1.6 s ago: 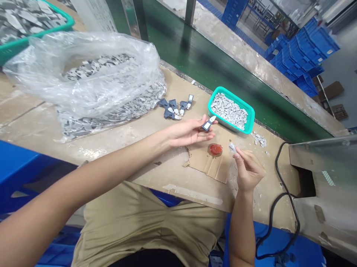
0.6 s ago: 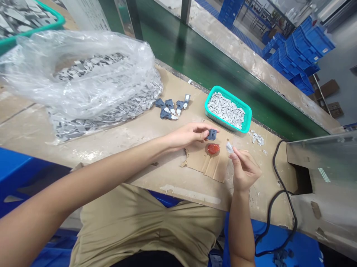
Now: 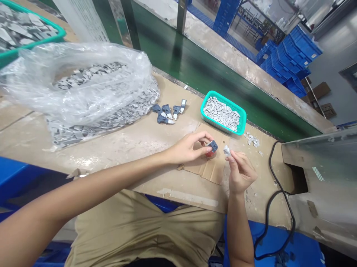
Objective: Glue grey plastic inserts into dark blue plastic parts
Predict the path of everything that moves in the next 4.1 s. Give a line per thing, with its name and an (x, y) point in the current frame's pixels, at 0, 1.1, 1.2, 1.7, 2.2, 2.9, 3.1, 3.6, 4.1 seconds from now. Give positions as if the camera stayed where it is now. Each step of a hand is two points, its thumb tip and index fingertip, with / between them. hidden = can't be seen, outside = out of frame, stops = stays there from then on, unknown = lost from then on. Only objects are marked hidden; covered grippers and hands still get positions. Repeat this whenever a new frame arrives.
dark blue plastic part with white tip: (213, 146) (216, 151) (216, 151) (216, 151) (217, 153) (214, 147) (211, 144) (208, 143) (207, 137)
light grey plastic insert: (227, 151) (224, 152) (224, 152) (221, 151) (222, 152) (237, 150) stops
left hand: (214, 149)/(214, 146) (216, 158)/(216, 150) (216, 158)/(216, 150) (216, 159)/(215, 151) (217, 159)/(217, 152) (216, 152)/(219, 142) (212, 144)/(216, 139) (208, 142)/(215, 136) (208, 139)/(211, 133)
right hand: (230, 157)/(230, 152) (229, 159)/(229, 154) (230, 159)/(229, 154) (226, 158)/(226, 152) (227, 160)/(229, 153) (237, 156)/(242, 150) stops

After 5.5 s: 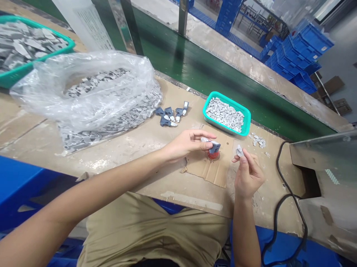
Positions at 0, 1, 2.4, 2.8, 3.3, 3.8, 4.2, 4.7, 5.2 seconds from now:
dark blue plastic part with white tip: (214, 147) (213, 142) (216, 154) (216, 153) (218, 153) (214, 145) (214, 150) (211, 147) (194, 125)
light grey plastic insert: (239, 151) (232, 154) (233, 154) (229, 155) (231, 155) (239, 150) (239, 149) (238, 147) (241, 147)
left hand: (215, 147)/(215, 140) (209, 139)/(214, 140) (219, 160)/(213, 152) (218, 162)/(216, 153) (220, 161)/(217, 151) (214, 147)/(218, 151) (217, 157)/(215, 147) (213, 148)/(212, 141) (195, 117)/(203, 118)
right hand: (241, 157)/(244, 150) (235, 159)/(232, 151) (234, 157)/(234, 151) (231, 161)/(233, 153) (233, 160)/(236, 154) (242, 155)/(242, 148) (242, 155)/(240, 148) (239, 151)/(237, 145) (242, 151)/(238, 146)

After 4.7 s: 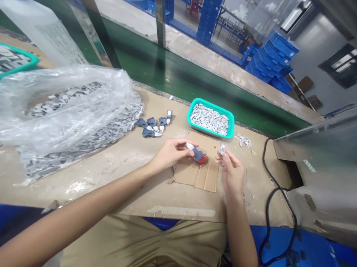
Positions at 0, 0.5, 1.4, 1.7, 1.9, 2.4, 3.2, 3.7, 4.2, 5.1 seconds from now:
dark blue plastic part with white tip: (196, 154) (178, 134) hidden hidden hidden hidden hidden hidden hidden hidden
light grey plastic insert: (223, 150) (226, 150) (228, 148) (227, 149) (225, 150) (227, 150) (226, 151) (190, 177) (116, 228) (78, 185)
left hand: (198, 154)/(197, 147) (178, 126)/(187, 125) (159, 112)/(159, 118) (152, 107)/(154, 109) (150, 110)/(151, 108) (138, 99)/(148, 103) (172, 127)/(179, 129) (165, 184)/(172, 172) outside/(107, 239) (57, 198)/(60, 192)

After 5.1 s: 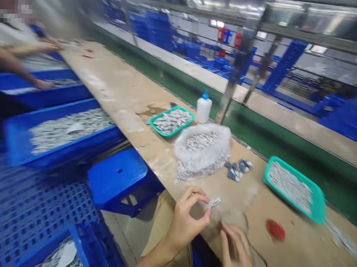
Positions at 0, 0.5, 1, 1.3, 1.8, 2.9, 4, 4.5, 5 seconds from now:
light grey plastic insert: (214, 202) (135, 135) (128, 130) (125, 130) (145, 107) (146, 123) (142, 127) (152, 131) (148, 106)
dark blue plastic part with white tip: (173, 105) (173, 105) (173, 105) (173, 105) (173, 105) (173, 105) (173, 105) (169, 102) (150, 98)
left hand: (205, 206)/(208, 202) (131, 135)/(131, 140) (124, 130)/(125, 135) (121, 130)/(122, 136) (143, 107)/(142, 115) (141, 121)/(141, 122) (141, 91)/(148, 94) (163, 99)/(167, 99) (142, 93)/(145, 92)

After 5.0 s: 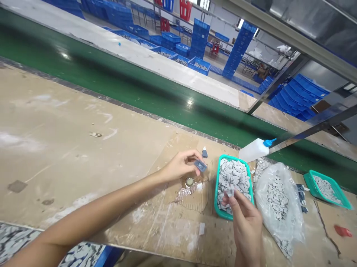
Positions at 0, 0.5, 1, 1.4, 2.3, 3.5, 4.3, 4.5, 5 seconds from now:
light grey plastic insert: (230, 193) (224, 176) (209, 184) (207, 185) (222, 179) (205, 187) (200, 188) (200, 189) (202, 185)
dark blue plastic part with white tip: (200, 165) (206, 176) (202, 185) (200, 187) (192, 178) (200, 188) (196, 190) (196, 190) (197, 185)
left hand: (202, 172)/(202, 165) (210, 182)/(210, 175) (205, 191)/(207, 182) (203, 194)/(206, 184) (196, 177)/(195, 175) (203, 195)/(199, 186) (201, 196)/(196, 191) (201, 196)/(197, 192) (200, 195)/(195, 186)
right hand: (227, 200)/(227, 189) (226, 183)/(224, 173) (216, 191)/(213, 182) (215, 194)/(210, 186) (225, 186)/(224, 177) (213, 193)/(208, 187) (211, 195)/(203, 189) (212, 197)/(203, 190) (210, 194)/(206, 186)

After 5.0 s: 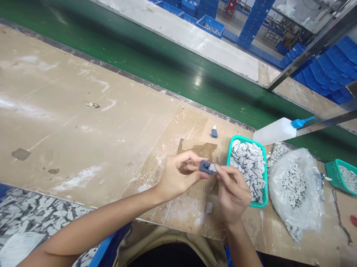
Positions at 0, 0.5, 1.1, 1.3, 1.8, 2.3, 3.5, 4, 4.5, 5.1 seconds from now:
light grey plastic insert: (213, 168) (228, 169) (247, 154) (245, 151) (241, 156) (236, 156) (188, 193) (142, 228) (144, 224) (136, 229)
dark blue plastic part with white tip: (205, 167) (207, 166) (204, 149) (202, 148) (204, 150) (206, 159) (204, 148) (181, 127) (187, 133) (194, 144)
left hand: (210, 178)/(204, 168) (208, 171)/(209, 163) (199, 146)/(204, 147) (196, 145)/(200, 146) (201, 147)/(204, 147) (212, 157)/(211, 150) (209, 158)/(205, 144) (185, 136)/(183, 123) (190, 142)/(188, 129) (196, 149)/(195, 138)
right hand: (221, 178)/(218, 170) (231, 177)/(234, 166) (303, 201)/(308, 200) (292, 182)/(293, 173) (266, 161)/(261, 153) (240, 160)/(232, 154) (189, 194)/(186, 184) (156, 243)/(151, 224) (151, 229)/(141, 219) (155, 235)/(160, 221)

